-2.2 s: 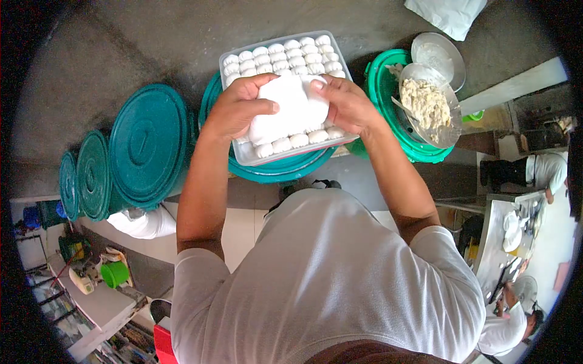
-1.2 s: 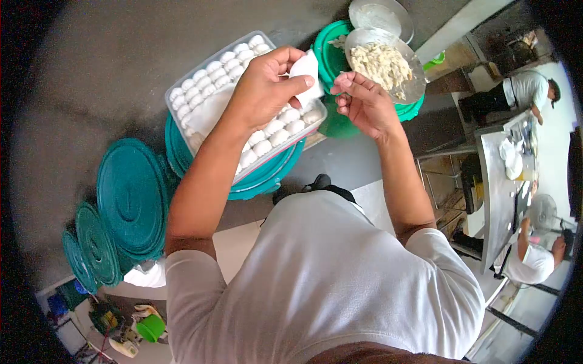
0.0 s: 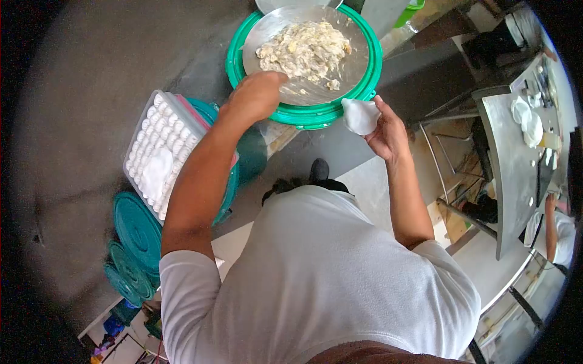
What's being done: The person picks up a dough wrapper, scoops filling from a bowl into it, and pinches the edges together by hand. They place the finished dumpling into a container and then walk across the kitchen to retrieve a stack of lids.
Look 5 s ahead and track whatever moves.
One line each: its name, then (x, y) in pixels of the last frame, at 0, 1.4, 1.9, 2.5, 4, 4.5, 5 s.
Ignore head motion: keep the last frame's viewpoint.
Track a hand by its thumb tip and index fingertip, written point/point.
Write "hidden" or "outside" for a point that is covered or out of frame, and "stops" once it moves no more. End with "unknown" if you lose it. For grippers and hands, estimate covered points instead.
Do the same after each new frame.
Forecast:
white dough wrapper (dumpling): (361, 116) (353, 106) (354, 104) (358, 107) (350, 110) (304, 90) (228, 138)
flat metal filling spatula: (290, 80) (298, 79) (319, 101) (333, 105) (294, 105) (242, 115) (242, 115)
left hand: (272, 89)/(287, 79) (278, 85)/(290, 78) (292, 113)/(303, 107) (298, 117)/(311, 108) (276, 114)/(286, 104) (286, 88)/(295, 82) (251, 155)/(234, 118)
right hand: (377, 95)/(360, 95) (370, 85)/(355, 86) (373, 84)/(356, 83) (380, 89)/(360, 87) (368, 93)/(349, 93) (314, 104)/(310, 80) (256, 147)/(250, 98)

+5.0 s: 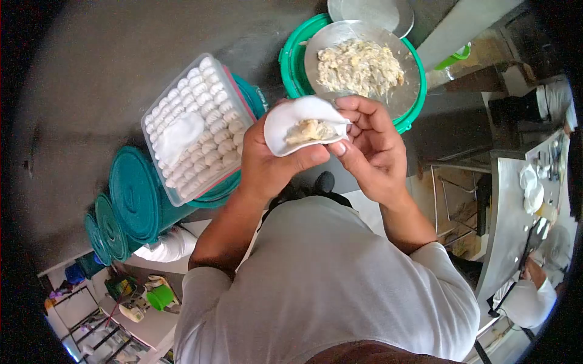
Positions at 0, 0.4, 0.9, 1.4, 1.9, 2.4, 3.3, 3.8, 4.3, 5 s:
white dough wrapper (dumpling): (305, 126) (223, 172) (169, 214) (153, 226) (145, 223) (143, 218) (167, 206) (182, 199) (179, 199) (184, 206)
left hand: (324, 150)/(313, 109) (244, 187)/(234, 156) (188, 227)/(170, 198) (167, 241)/(151, 215) (156, 236)/(143, 217) (146, 228)/(141, 212) (176, 214)/(164, 195) (187, 202)/(174, 187) (180, 200)/(172, 189) (178, 202)/(172, 198)
right hand: (334, 144)/(342, 97) (258, 191)/(262, 137) (189, 215)/(180, 208) (165, 229)/(155, 219) (156, 230)/(145, 221) (154, 226)/(145, 219) (173, 211)/(166, 194) (186, 202)/(184, 189) (181, 201)/(177, 188) (189, 204)/(187, 192)

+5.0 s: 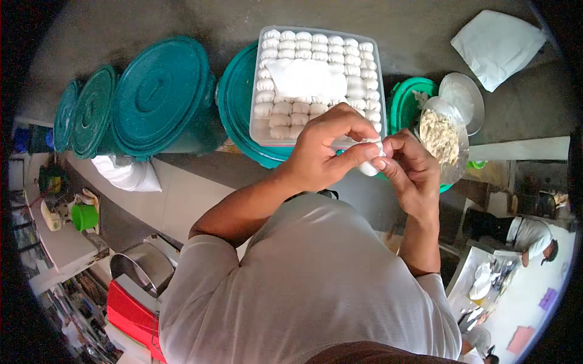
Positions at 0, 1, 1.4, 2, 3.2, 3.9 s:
white dough wrapper (dumpling): (370, 158) (346, 135) (385, 133) (386, 142) (449, 160) (451, 156)
flat metal filling spatula: (423, 143) (423, 143) (423, 143) (423, 143) (447, 148) (452, 150)
left hand: (369, 150)/(373, 143) (345, 141)/(351, 116) (333, 116)/(342, 109) (380, 126)/(384, 125) (432, 140)/(433, 138) (438, 145)/(440, 142)
right hand: (375, 160)/(382, 148) (360, 128)/(356, 133) (387, 129)/(384, 144) (398, 127)/(387, 129) (453, 154)/(449, 154) (463, 154)/(457, 150)

